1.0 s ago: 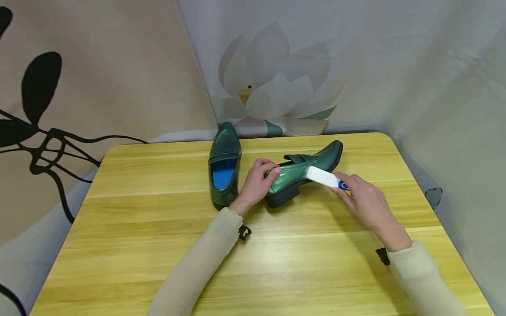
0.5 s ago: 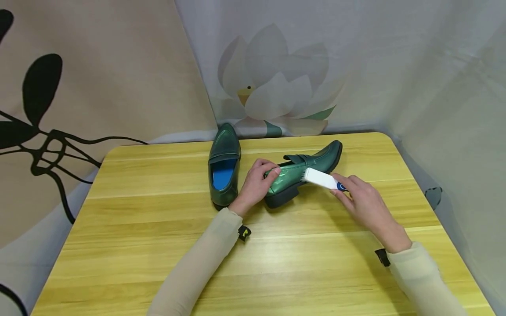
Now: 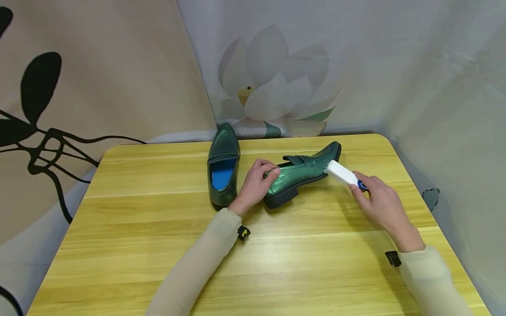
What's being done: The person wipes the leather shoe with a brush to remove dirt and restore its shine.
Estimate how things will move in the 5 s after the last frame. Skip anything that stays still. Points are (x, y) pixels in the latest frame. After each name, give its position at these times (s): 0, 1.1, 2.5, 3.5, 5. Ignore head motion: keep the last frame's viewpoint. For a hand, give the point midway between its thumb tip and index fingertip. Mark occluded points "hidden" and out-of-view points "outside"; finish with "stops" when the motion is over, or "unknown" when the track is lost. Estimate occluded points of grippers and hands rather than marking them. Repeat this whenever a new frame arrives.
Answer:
white brush with blue handle: (349, 178) (353, 150) (351, 167) (352, 181) (315, 187)
left hand: (274, 169) (278, 172) (282, 177) (281, 176) (281, 181)
right hand: (348, 180) (350, 153) (348, 172) (350, 184) (314, 192)

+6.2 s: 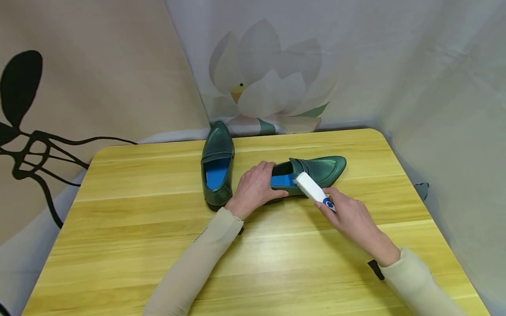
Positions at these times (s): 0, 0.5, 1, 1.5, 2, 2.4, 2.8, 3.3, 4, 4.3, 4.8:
white brush with blue handle: (316, 192) (306, 162) (317, 188) (317, 179) (307, 165) (324, 189) (317, 173) (318, 173) (313, 166) (307, 158) (322, 185)
right hand: (314, 197) (305, 168) (315, 192) (315, 182) (306, 169) (321, 193) (315, 178) (315, 181) (311, 173) (306, 160) (321, 190)

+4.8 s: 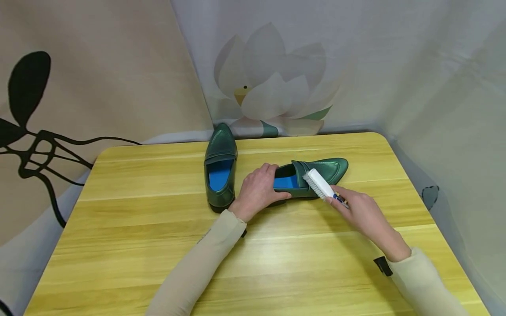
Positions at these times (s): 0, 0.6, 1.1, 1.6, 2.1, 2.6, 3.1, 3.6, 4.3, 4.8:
white brush with blue handle: (325, 188) (323, 178) (316, 164) (329, 195) (319, 171) (333, 170) (332, 173) (337, 170) (351, 163) (349, 162)
right hand: (324, 192) (322, 183) (314, 170) (326, 200) (318, 175) (331, 172) (331, 176) (336, 174) (347, 168) (345, 168)

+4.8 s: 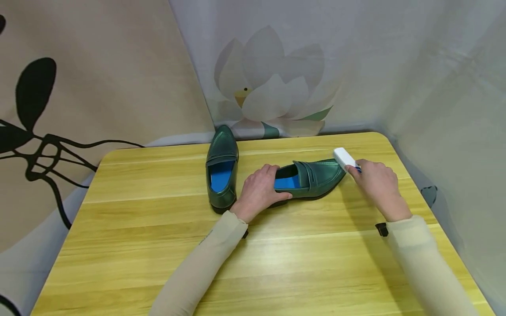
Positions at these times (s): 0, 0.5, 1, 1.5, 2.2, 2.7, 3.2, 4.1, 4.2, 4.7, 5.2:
green leather loafer: (302, 180) (303, 180) (303, 179) (302, 180) (302, 180) (302, 179) (302, 181) (302, 163) (302, 163) (303, 165) (306, 171)
white brush with blue handle: (349, 162) (337, 166) (339, 171) (345, 174) (342, 176) (359, 163) (354, 163) (355, 159) (353, 159) (354, 160) (362, 160)
left hand: (280, 181) (280, 181) (280, 181) (280, 181) (280, 182) (280, 182) (282, 187) (282, 169) (282, 168) (285, 172) (288, 176)
right hand: (346, 168) (338, 170) (338, 176) (343, 178) (342, 179) (358, 167) (353, 168) (353, 165) (352, 165) (352, 166) (360, 165)

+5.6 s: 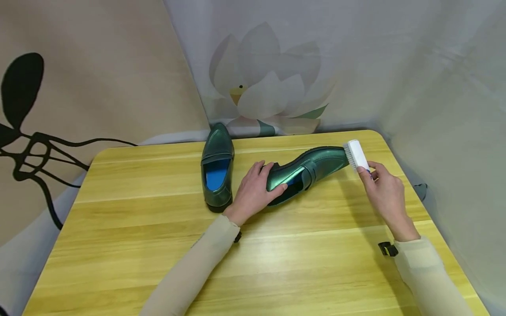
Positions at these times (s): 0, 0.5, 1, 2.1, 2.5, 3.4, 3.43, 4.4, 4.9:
green leather loafer: (303, 172) (303, 172) (303, 172) (304, 173) (304, 175) (308, 180) stops
white brush with blue handle: (361, 161) (357, 159) (368, 161) (362, 158) (341, 158) (368, 167) (366, 167) (346, 166) (368, 172)
left hand: (276, 174) (274, 175) (274, 178) (274, 181) (273, 185) stops
right hand: (360, 166) (355, 166) (364, 166) (358, 163) (337, 164) (365, 172) (363, 172) (344, 171) (363, 177)

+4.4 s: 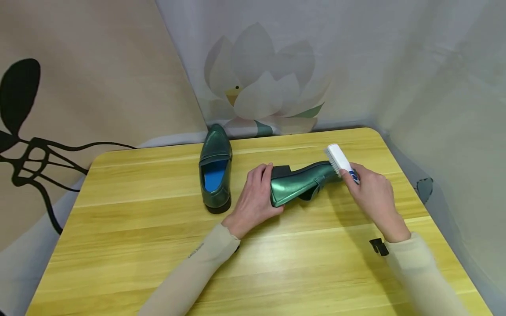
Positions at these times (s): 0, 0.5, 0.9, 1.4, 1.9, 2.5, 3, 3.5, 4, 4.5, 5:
white brush with blue handle: (343, 163) (364, 169) (343, 167) (352, 165) (341, 169) (317, 171) (340, 169) (329, 174) (304, 190) (298, 195) (305, 182)
right hand: (341, 168) (360, 174) (342, 172) (350, 170) (338, 174) (318, 176) (336, 175) (326, 180) (307, 192) (300, 196) (305, 186)

